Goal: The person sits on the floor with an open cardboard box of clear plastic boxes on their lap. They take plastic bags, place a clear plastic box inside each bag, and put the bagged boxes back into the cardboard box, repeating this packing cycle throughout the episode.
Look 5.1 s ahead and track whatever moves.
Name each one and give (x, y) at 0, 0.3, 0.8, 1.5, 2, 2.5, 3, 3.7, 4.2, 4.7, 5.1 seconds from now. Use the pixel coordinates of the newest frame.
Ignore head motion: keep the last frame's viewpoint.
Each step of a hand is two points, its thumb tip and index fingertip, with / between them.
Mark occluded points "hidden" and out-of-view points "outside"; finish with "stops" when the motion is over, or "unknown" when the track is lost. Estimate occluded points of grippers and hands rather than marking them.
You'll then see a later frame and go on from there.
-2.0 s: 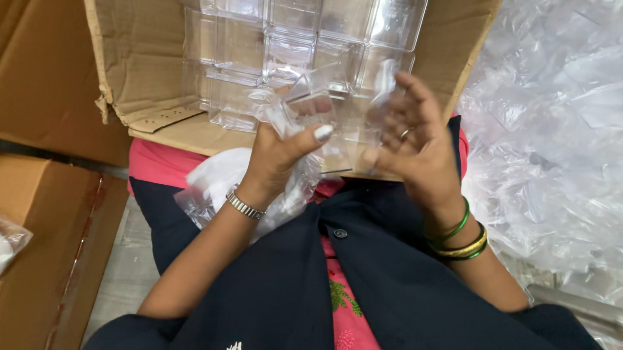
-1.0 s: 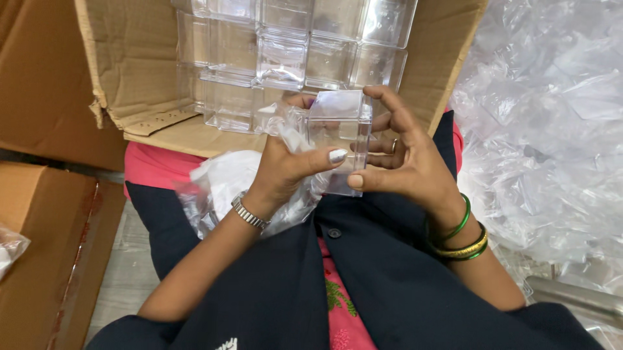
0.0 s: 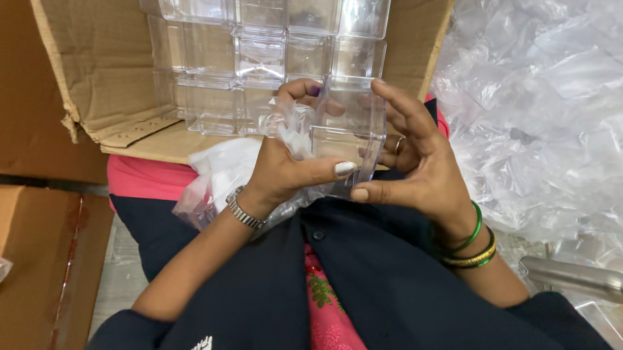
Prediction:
bunch of thin plastic bags: (292, 156) (319, 139) (312, 144) (338, 141) (307, 155) (325, 160) (339, 179) (374, 174) (330, 165) (322, 151) (303, 99)
clear plastic box: (348, 136) (377, 128) (416, 186) (406, 198) (406, 198) (406, 198) hidden hidden (381, 210) (375, 227) (426, 156)
transparent plastic bag: hidden hidden hidden hidden (375, 150) (385, 158) (404, 193) (426, 192) (377, 217) (375, 239) (415, 167)
left hand: (341, 168)/(317, 93) (361, 150)/(343, 87) (349, 65)/(372, 43) (382, 78)/(400, 64) (349, 105)/(339, 80) (368, 112)/(371, 114) (378, 161)/(368, 164) (401, 147)/(390, 162) (365, 134)/(352, 137) (360, 131)/(351, 127) (330, 85)/(314, 77)
right hand: (357, 195)/(380, 84) (393, 163)/(434, 74) (406, 203)/(451, 152) (408, 164)/(432, 136) (439, 123)/(435, 119) (462, 125)/(438, 131) (484, 157)/(495, 160) (464, 155)/(439, 134) (410, 144)/(372, 145) (390, 186)/(344, 175) (462, 121)/(437, 108)

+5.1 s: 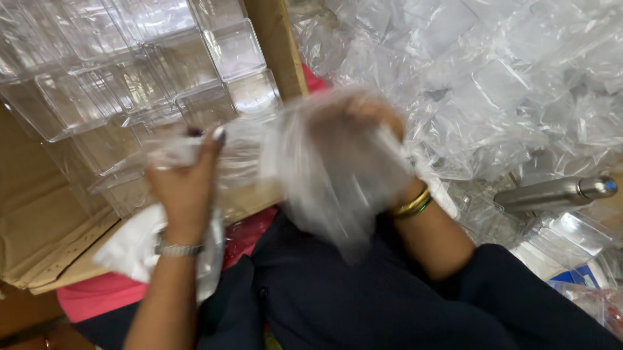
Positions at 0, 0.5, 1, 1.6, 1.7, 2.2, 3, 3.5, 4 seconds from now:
bunch of thin plastic bags: (200, 160) outside (61, 258) (136, 233) (134, 231) (142, 226) (136, 286) (27, 340) (86, 316)
transparent plastic bag: (339, 170) (411, 39) hidden hidden hidden hidden hidden hidden hidden
left hand: (218, 137)/(201, 136) outside outside/(25, 187) (95, 191)/(95, 177) (78, 187)/(80, 179) (52, 197)/(83, 174) (83, 263)/(87, 257) (14, 319)/outside (93, 283)/(74, 275)
right hand: (356, 113)/(335, 110) (397, 48)/(414, 33) (319, 59)/(316, 38) (174, 273)/(193, 268) (175, 256)/(184, 240) (150, 171)/(144, 164) (163, 222)/(178, 234) (173, 169)/(177, 159) (183, 171)/(183, 154)

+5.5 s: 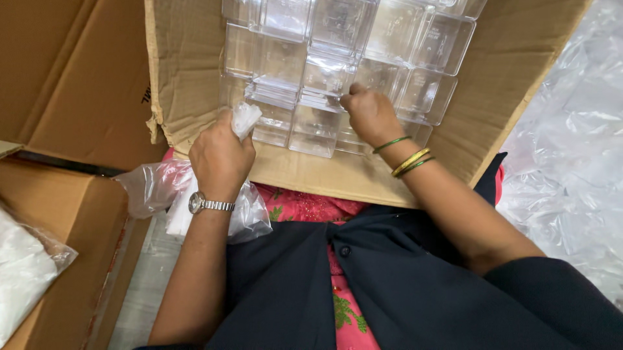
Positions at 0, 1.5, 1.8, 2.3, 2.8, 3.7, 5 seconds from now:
bunch of thin plastic bags: (229, 175) (222, 207) (230, 208) (288, 200) (292, 201) (237, 184) (269, 163)
clear plastic box: hidden (231, 151) (228, 153) (317, 152) (332, 165) (317, 124) (326, 143)
left hand: (247, 132)/(234, 120) (183, 156)/(208, 135) (203, 149)/(222, 127) (303, 151)/(316, 131) (323, 172)/(328, 143) (257, 149)/(247, 111) (287, 105)/(276, 113)
right hand: (354, 109)/(345, 107) (288, 114)/(289, 88) (301, 90)/(304, 81) (354, 186)/(357, 132) (355, 219)/(370, 108) (301, 145)/(323, 74) (334, 106)/(332, 100)

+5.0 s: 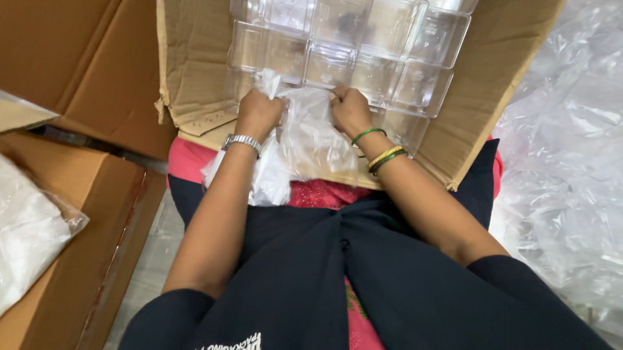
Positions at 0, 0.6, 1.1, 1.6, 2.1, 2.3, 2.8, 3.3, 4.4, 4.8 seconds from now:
bunch of thin plastic bags: (268, 151) (276, 151) (282, 152) (272, 151) (277, 157) (278, 157) (277, 154) (275, 154) (273, 151) (275, 142)
clear plastic box: (323, 134) (338, 159) (569, 111) hidden hidden hidden hidden hidden hidden hidden
transparent plastic bag: (313, 134) (332, 163) (558, 113) hidden hidden hidden hidden hidden hidden hidden
clear plastic box: hidden hidden hidden (342, 13) (342, 13) (342, 13) (348, 40) (370, 132) stops
left hand: (285, 95)/(275, 103) (308, 116)/(297, 128) (311, 141)/(301, 125) (276, 102)/(270, 97) (284, 116)/(277, 111) (284, 114)/(277, 107) (285, 114)/(280, 109) (284, 111)/(280, 105) (281, 108)/(281, 105) (296, 114)/(292, 103)
right hand: (331, 98)/(329, 92) (355, 127)/(334, 121) (602, 102)/(607, 92) (537, 41)/(556, 31) (346, 37)/(338, 26) (335, 45)/(340, 20) (328, 54)/outside (368, 152)/(385, 106) unknown

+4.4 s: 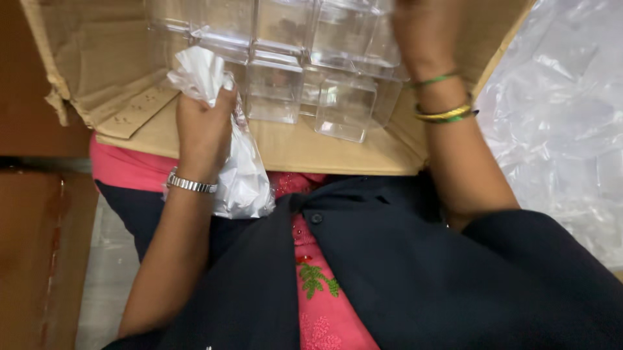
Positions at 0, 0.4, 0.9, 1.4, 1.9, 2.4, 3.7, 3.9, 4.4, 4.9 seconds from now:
bunch of thin plastic bags: (229, 141) (231, 135) (142, 221) (140, 238) (265, 127) (307, 122) (280, 141) (293, 140) (297, 171) (253, 134)
transparent plastic bag: hidden hidden hidden hidden hidden hidden (332, 125) (335, 129) (343, 148) (343, 111)
left hand: (231, 87)/(229, 81) (252, 97)/(245, 82) (202, 190)/(199, 183) (200, 197)/(199, 189) (297, 77)/(309, 63) (302, 57)/(333, 61) (306, 99)/(295, 85) (319, 100)/(308, 87) (312, 134)/(313, 128) (269, 108)/(276, 90)

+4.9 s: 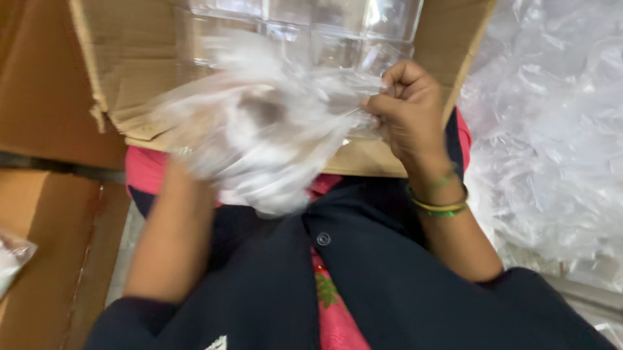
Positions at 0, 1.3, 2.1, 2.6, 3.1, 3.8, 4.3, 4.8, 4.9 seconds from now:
bunch of thin plastic bags: (248, 136) (298, 170) (293, 172) (277, 125) (187, 130) (314, 126) (300, 134) (304, 145) (306, 144)
clear plastic box: (327, 120) (327, 120) (373, 191) (607, 142) hidden hidden hidden hidden hidden
transparent plastic bag: (326, 112) (325, 71) (334, 216) (598, 142) hidden hidden hidden hidden hidden
left hand: (261, 112)/(269, 99) (309, 85)/(315, 93) (324, 134)/(324, 127) (315, 112)/(302, 111) (188, 135)/(209, 115) (324, 108)/(315, 76) (309, 98)/(299, 75) (304, 101)/(300, 95) (295, 98)/(293, 93)
right hand: (372, 105)/(381, 89) (374, 93)/(374, 67) (338, 176)/(322, 166) (617, 129)/(616, 120) outside (349, 103)/(348, 87) (354, 101)/(385, 46) (372, 98)/(363, 105) (380, 97)/(365, 115)

